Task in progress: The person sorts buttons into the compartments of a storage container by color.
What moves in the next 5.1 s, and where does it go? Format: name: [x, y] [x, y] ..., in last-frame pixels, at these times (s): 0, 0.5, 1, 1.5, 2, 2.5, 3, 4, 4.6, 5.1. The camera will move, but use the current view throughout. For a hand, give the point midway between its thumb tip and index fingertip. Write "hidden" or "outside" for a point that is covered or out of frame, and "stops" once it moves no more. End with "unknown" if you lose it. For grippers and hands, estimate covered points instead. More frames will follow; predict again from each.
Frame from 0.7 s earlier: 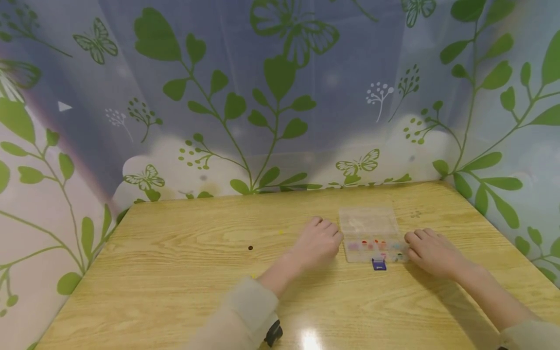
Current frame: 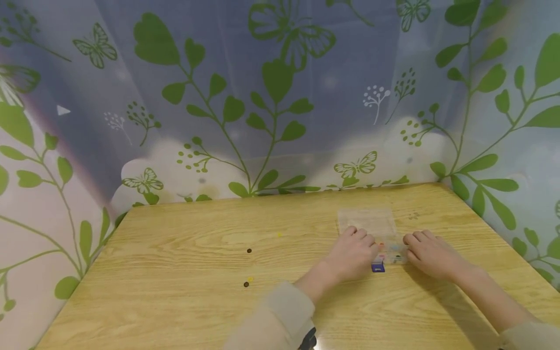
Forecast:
left hand: [369, 248] [376, 247] [378, 247] [380, 246] [376, 242] [369, 247] [346, 242] [271, 231] [271, 230] [276, 231]

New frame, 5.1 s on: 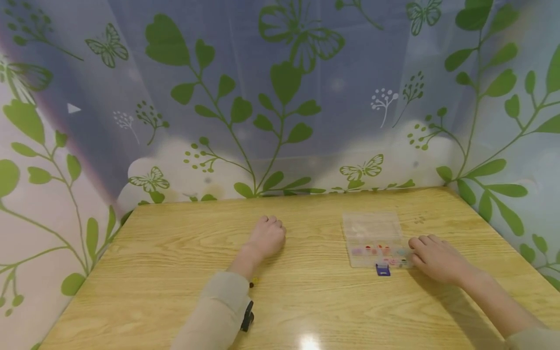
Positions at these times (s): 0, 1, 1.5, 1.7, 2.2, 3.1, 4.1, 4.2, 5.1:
left hand: [281, 232] [283, 235] [283, 235] [283, 236] [284, 233] [300, 229] [340, 239] [345, 240] [368, 247]

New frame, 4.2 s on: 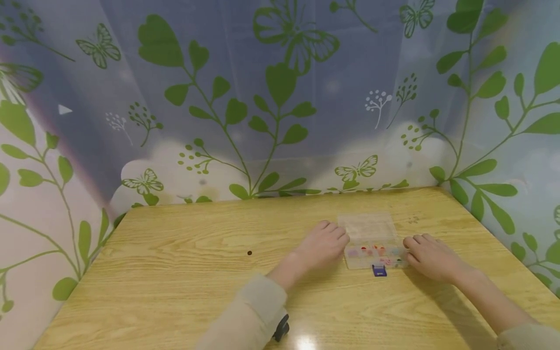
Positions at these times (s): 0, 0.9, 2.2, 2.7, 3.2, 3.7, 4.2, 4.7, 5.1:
left hand: [340, 241] [363, 247] [355, 247] [350, 253] [323, 251] [294, 255] [264, 259] [253, 271] [253, 276]

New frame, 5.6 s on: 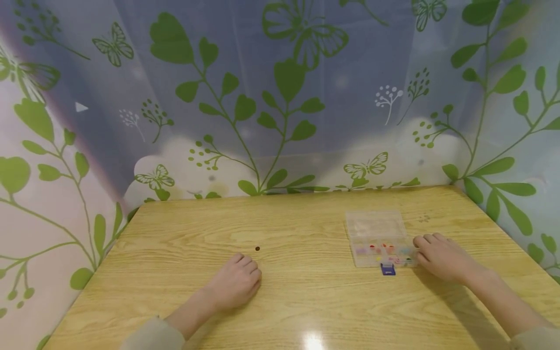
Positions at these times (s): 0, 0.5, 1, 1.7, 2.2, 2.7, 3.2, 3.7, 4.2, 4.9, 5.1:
left hand: [260, 274] [260, 269] [261, 266] [271, 260] [289, 254] [308, 248] [328, 242] [343, 241] [359, 242] [372, 248] [374, 247]

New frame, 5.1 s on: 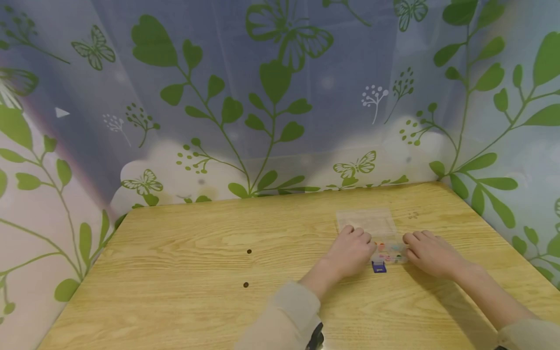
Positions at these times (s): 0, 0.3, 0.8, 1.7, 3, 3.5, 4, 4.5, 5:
left hand: [365, 245] [365, 246] [364, 245] [328, 239] [267, 231] [251, 236] [249, 246] stops

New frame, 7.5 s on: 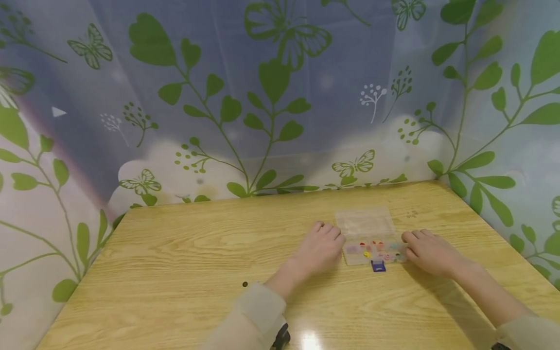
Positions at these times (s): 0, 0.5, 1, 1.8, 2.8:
left hand: [335, 241] [350, 244] [352, 246] [332, 243] [292, 243]

